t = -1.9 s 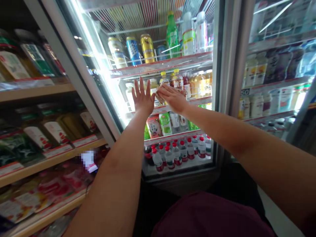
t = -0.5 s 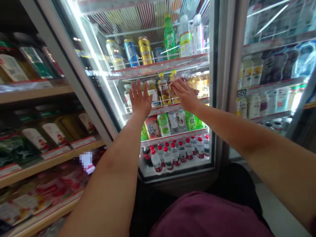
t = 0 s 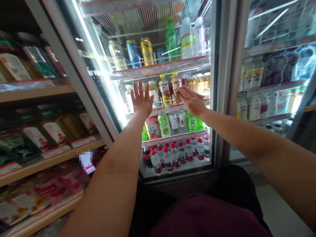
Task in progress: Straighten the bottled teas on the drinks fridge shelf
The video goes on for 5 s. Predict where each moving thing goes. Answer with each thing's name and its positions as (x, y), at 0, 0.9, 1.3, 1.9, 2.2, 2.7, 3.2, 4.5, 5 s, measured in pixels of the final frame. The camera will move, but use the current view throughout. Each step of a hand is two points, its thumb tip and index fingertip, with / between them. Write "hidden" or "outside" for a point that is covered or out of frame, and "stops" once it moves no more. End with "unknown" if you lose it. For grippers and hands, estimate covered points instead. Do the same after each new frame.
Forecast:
small crumpled wiping cloth: (180, 94) (182, 93) (183, 92) (188, 92) (187, 90) (190, 87) (178, 88) (156, 88) (156, 87)
right hand: (185, 99)/(174, 92) (184, 96)/(175, 88) (187, 97)/(176, 88) (191, 96)/(181, 87) (192, 94)/(184, 85) (193, 92)/(185, 81) (179, 95)/(170, 82) (162, 94)/(150, 87) (163, 92)/(151, 85)

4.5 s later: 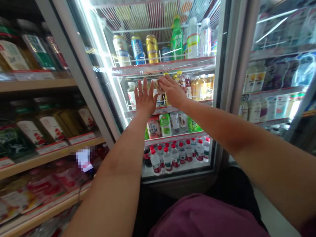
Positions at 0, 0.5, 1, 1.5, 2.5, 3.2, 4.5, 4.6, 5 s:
small crumpled wiping cloth: (161, 86) (161, 85) (157, 89) (158, 83) (164, 80) (172, 81) (161, 89) stops
left hand: (156, 94)/(153, 81) (156, 95)/(153, 81) (155, 96)/(152, 82) (156, 95)/(152, 82) (157, 95)/(152, 82) (155, 96)/(151, 83) (163, 96)/(170, 86) (161, 97)/(169, 87) (161, 97)/(169, 87)
right hand: (167, 93)/(155, 84) (168, 91)/(156, 83) (165, 94)/(152, 88) (165, 88)/(153, 81) (171, 85)/(159, 76) (177, 90)/(167, 78) (183, 89)/(174, 79) (185, 89)/(180, 77) (183, 93)/(182, 79)

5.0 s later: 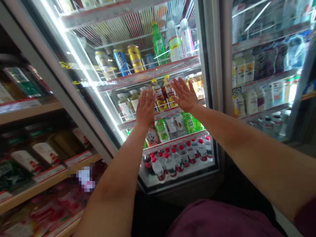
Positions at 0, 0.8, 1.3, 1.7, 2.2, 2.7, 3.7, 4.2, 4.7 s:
small crumpled wiping cloth: (148, 97) (156, 100) (150, 93) (153, 97) (145, 94) (144, 96) (147, 100) (146, 104) (142, 105)
left hand: (150, 105)/(157, 93) (156, 106)/(165, 95) (152, 102)/(160, 89) (154, 104)/(161, 92) (148, 104)/(154, 89) (147, 105)/(151, 90) (147, 109)/(154, 96) (145, 111)/(152, 99) (142, 113)/(149, 99)
right hand: (173, 97)/(169, 83) (173, 98)/(169, 83) (171, 91)/(169, 78) stops

